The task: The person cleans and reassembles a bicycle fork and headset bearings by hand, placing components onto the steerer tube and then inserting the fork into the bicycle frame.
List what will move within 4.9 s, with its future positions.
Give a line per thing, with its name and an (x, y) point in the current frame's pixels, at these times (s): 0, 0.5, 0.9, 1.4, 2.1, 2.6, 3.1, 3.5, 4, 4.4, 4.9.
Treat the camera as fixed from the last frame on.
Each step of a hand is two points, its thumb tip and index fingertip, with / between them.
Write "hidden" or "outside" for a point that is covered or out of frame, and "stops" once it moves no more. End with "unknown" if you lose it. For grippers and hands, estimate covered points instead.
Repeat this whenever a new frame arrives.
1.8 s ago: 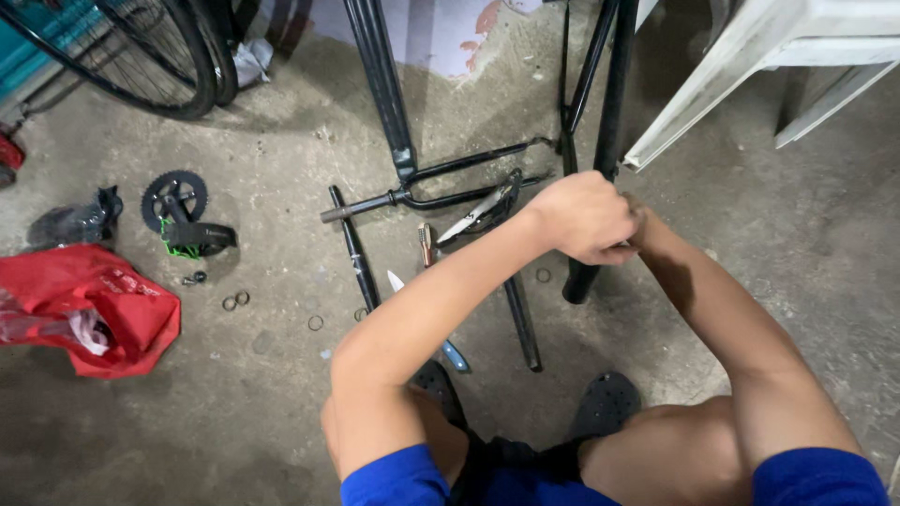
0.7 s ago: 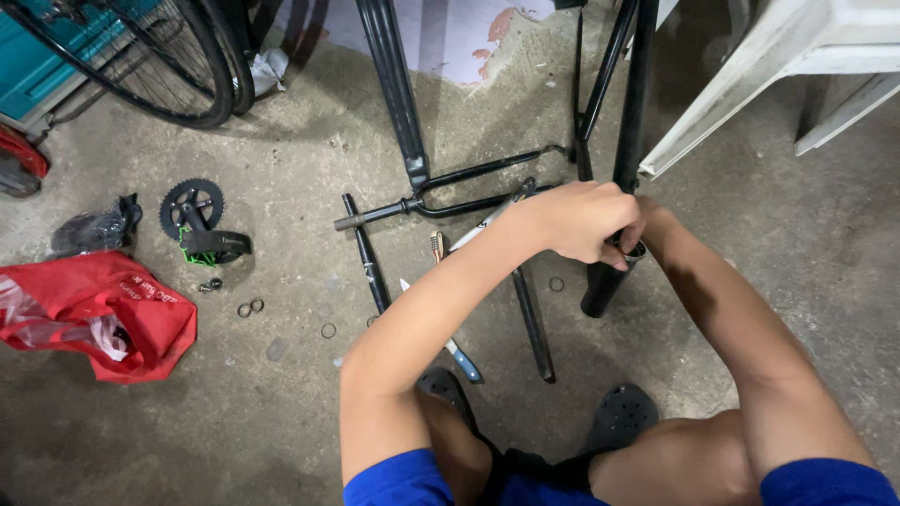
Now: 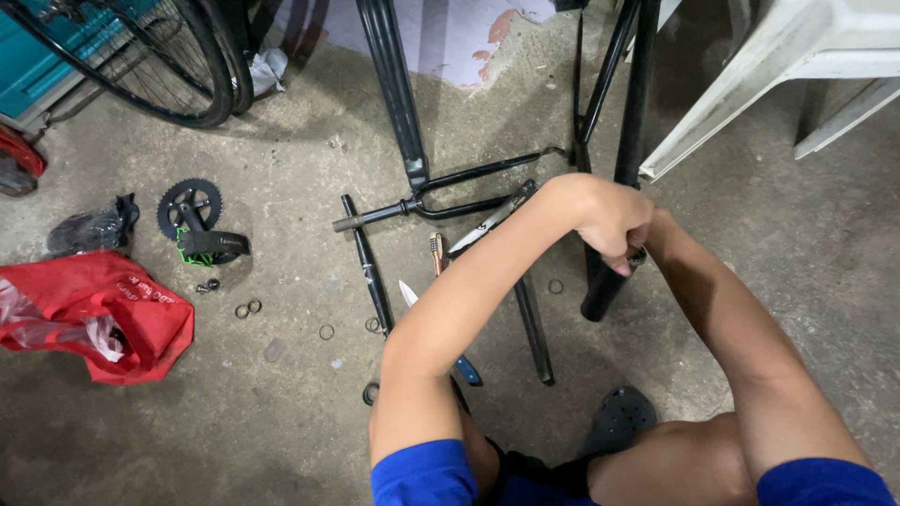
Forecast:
black bicycle frame: (630, 141) (634, 133) (558, 216) (558, 216) (558, 216) (558, 216) (558, 216) (558, 216) (558, 216) hidden hidden
black headset cup ring: (371, 394) (371, 394) (371, 394) (371, 394) (371, 394) (366, 395) (368, 329) (384, 311) (367, 309) (325, 318) (307, 321)
metal ball bearing ring: (634, 256) (640, 253) (630, 226) (463, 185) (292, 337) (312, 373) (339, 339) (365, 315) (363, 311) (322, 320) (304, 324)
left hand: (620, 276)/(614, 260) (636, 269)/(618, 256) (631, 241)/(626, 227) (458, 198)/(453, 190) (300, 347)/(298, 350) (322, 374)/(320, 377) (341, 350)/(328, 343) (370, 327)/(359, 319) (359, 327)/(348, 319) (323, 342)/(307, 334) (309, 345)/(295, 334)
right hand: (628, 260)/(626, 245) (637, 259)/(633, 249) (631, 242)/(639, 234) (550, 326)/(539, 309) (410, 363)/(398, 354) (373, 401)/(359, 380) (359, 350)/(356, 322) (382, 332)/(379, 306) (371, 323)/(369, 299) (340, 331)/(330, 304) (317, 315)/(310, 310)

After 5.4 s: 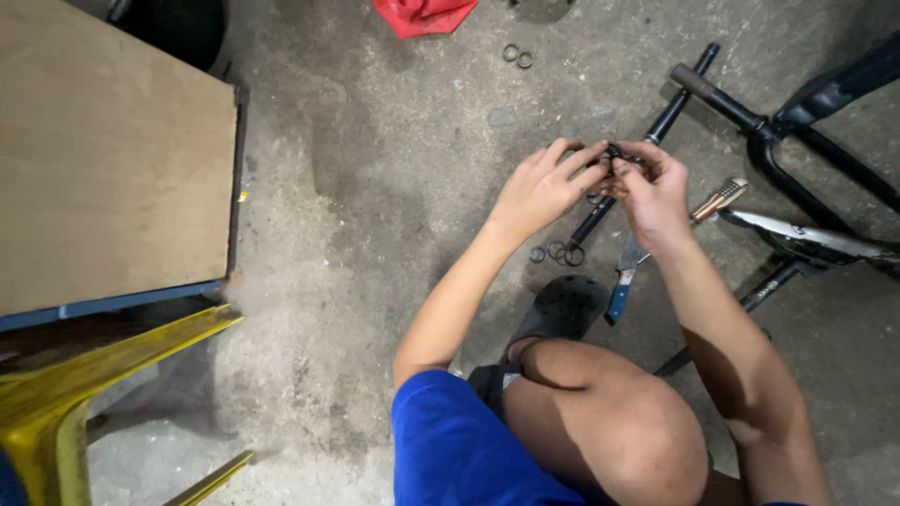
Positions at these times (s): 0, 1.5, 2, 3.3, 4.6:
black headset cup ring: (612, 157) (616, 205) (624, 225) (615, 172) (803, 237)
metal ball bearing ring: (610, 157) (615, 205) (624, 225) (615, 172) (800, 238)
left hand: (584, 185)/(600, 165) (600, 206)/(600, 190) (507, 203)/(502, 197) (498, 93)/(492, 88) (767, 193)/(762, 182)
right hand: (619, 160)/(615, 147) (633, 208)/(628, 187) (635, 223)/(634, 215) (629, 176)/(628, 167) (834, 245)/(831, 228)

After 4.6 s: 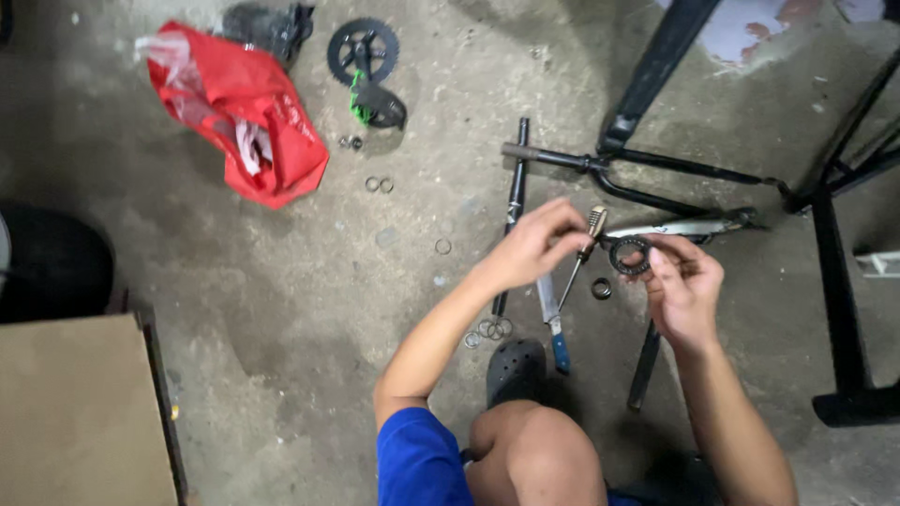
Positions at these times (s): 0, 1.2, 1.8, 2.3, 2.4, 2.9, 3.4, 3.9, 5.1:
black headset cup ring: (630, 256) (658, 337) (661, 362) (660, 363) (660, 360) (644, 330) (614, 254) (619, 259) (597, 256)
metal ball bearing ring: (630, 256) (658, 340) (661, 365) (660, 365) (660, 362) (644, 333) hidden hidden hidden
left hand: (582, 238)/(575, 230) (644, 363)/(651, 345) (619, 380)/(623, 373) (629, 395)/(650, 380) (626, 390)/(639, 378) (608, 362)/(612, 355) (488, 244)/(482, 239) (484, 277)/(473, 251) (491, 267)/(476, 242)
right hand: (654, 254)/(646, 239) (672, 331)/(671, 310) (679, 354)/(676, 333) (679, 358)/(677, 334) (682, 355)/(678, 332) (669, 333)/(659, 309) (629, 255)/(624, 244) (632, 257)/(628, 251) (611, 255)/(606, 246)

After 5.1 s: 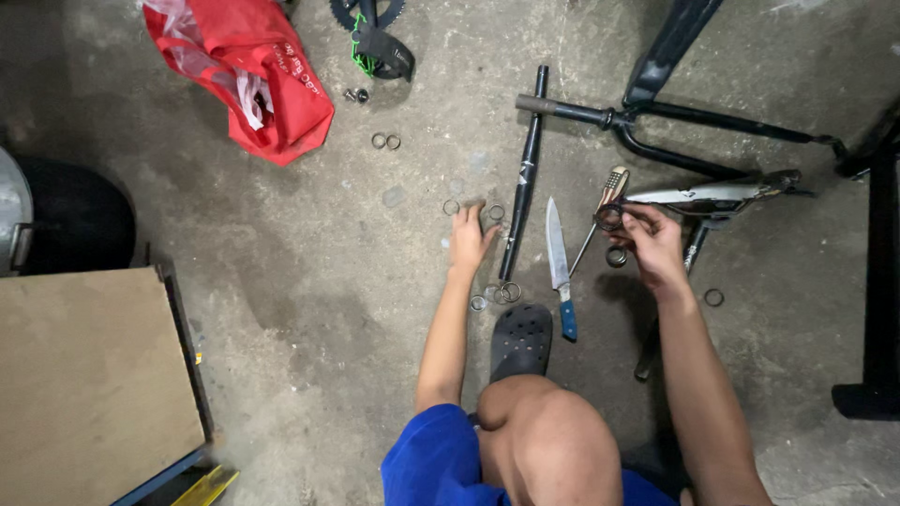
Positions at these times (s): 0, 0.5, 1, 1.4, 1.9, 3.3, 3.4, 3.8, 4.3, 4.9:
black headset cup ring: (609, 218) (605, 223) (588, 227) (593, 224) (589, 225) (586, 211) (589, 196) (585, 182) stops
left hand: (497, 228)/(482, 202) (503, 216)/(488, 203) (588, 232)/(579, 212) (591, 240)/(590, 220) (581, 228)/(581, 214) (587, 212)/(578, 206) (590, 195)/(577, 186) (588, 184)/(576, 175) (589, 240)/(591, 235) (621, 270)/(621, 263)
right hand: (624, 217)/(620, 207) (619, 223)/(616, 212) (605, 227)/(599, 220) (610, 226)/(605, 216) (598, 235)/(600, 216) (596, 235)/(603, 218) (596, 236)/(602, 221) (606, 241)/(607, 234) (633, 260)/(640, 243) (712, 254)/(720, 247)

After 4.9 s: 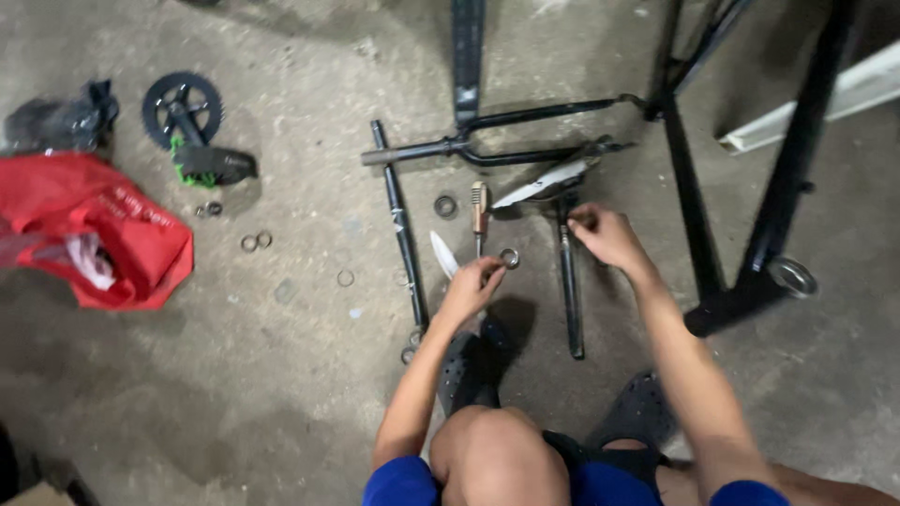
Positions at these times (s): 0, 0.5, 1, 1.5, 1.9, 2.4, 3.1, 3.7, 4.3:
black bicycle frame: (787, 176) (787, 176) (787, 176) (787, 176) (787, 176) (787, 176) (787, 176) (786, 154) (780, 139)
black straight handlebar: (398, 222) (398, 222) (389, 227) (405, 212) (403, 251) (448, 318) (581, 300) (630, 346) (622, 339)
left hand: (505, 270)/(504, 263) (547, 231)/(544, 221) (420, 295)/(411, 295) (429, 299)/(411, 301) (419, 330)/(414, 334) (419, 425)/(422, 412) outside (803, 325)/(785, 289) (791, 312)/(779, 281)
right hand: (573, 223)/(578, 214) (567, 279)/(594, 278) (523, 293)/(539, 285) (486, 323)/(490, 307) (472, 307)/(467, 285) (449, 330)/(449, 306) (562, 317)/(574, 323) (604, 356)/(604, 359) (588, 352)/(588, 358)

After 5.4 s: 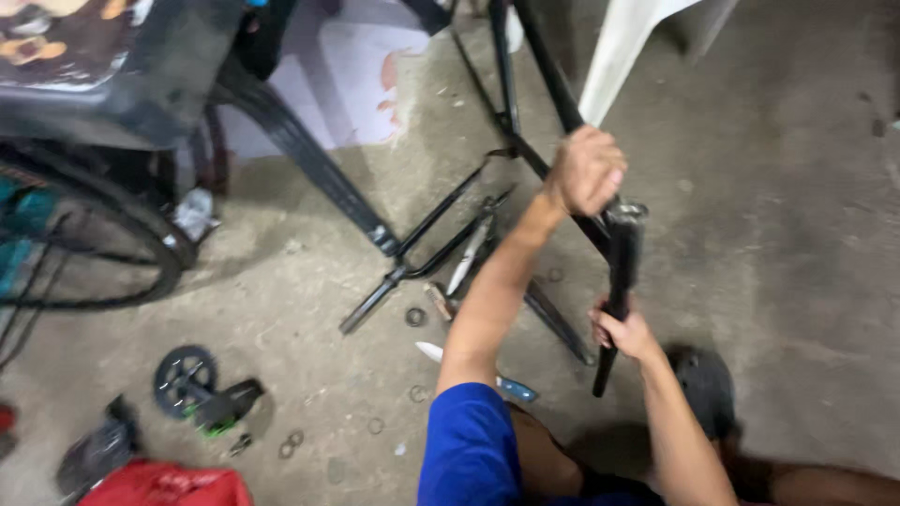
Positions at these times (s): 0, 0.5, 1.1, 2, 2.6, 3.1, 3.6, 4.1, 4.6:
black bicycle frame: (560, 98) (566, 90) (574, 123) (569, 114) (570, 117) (572, 111) stops
black straight handlebar: (616, 306) (630, 296) (638, 294) (628, 293) (627, 294) (622, 291) (612, 285) (610, 297) (620, 303)
left hand: (616, 179)/(611, 176) (638, 163)/(625, 166) (642, 142)/(624, 148) (638, 142)/(617, 157) (636, 147)/(616, 156) (638, 149)/(623, 157) (634, 147)/(619, 154) (626, 144)/(609, 153) (628, 144)/(610, 152)
right hand: (593, 311)/(599, 314) (607, 291)/(616, 303) (614, 312)/(625, 321) (613, 301)/(620, 312) (606, 301)/(612, 307) (605, 303)/(610, 310) (604, 311)/(608, 314) stops

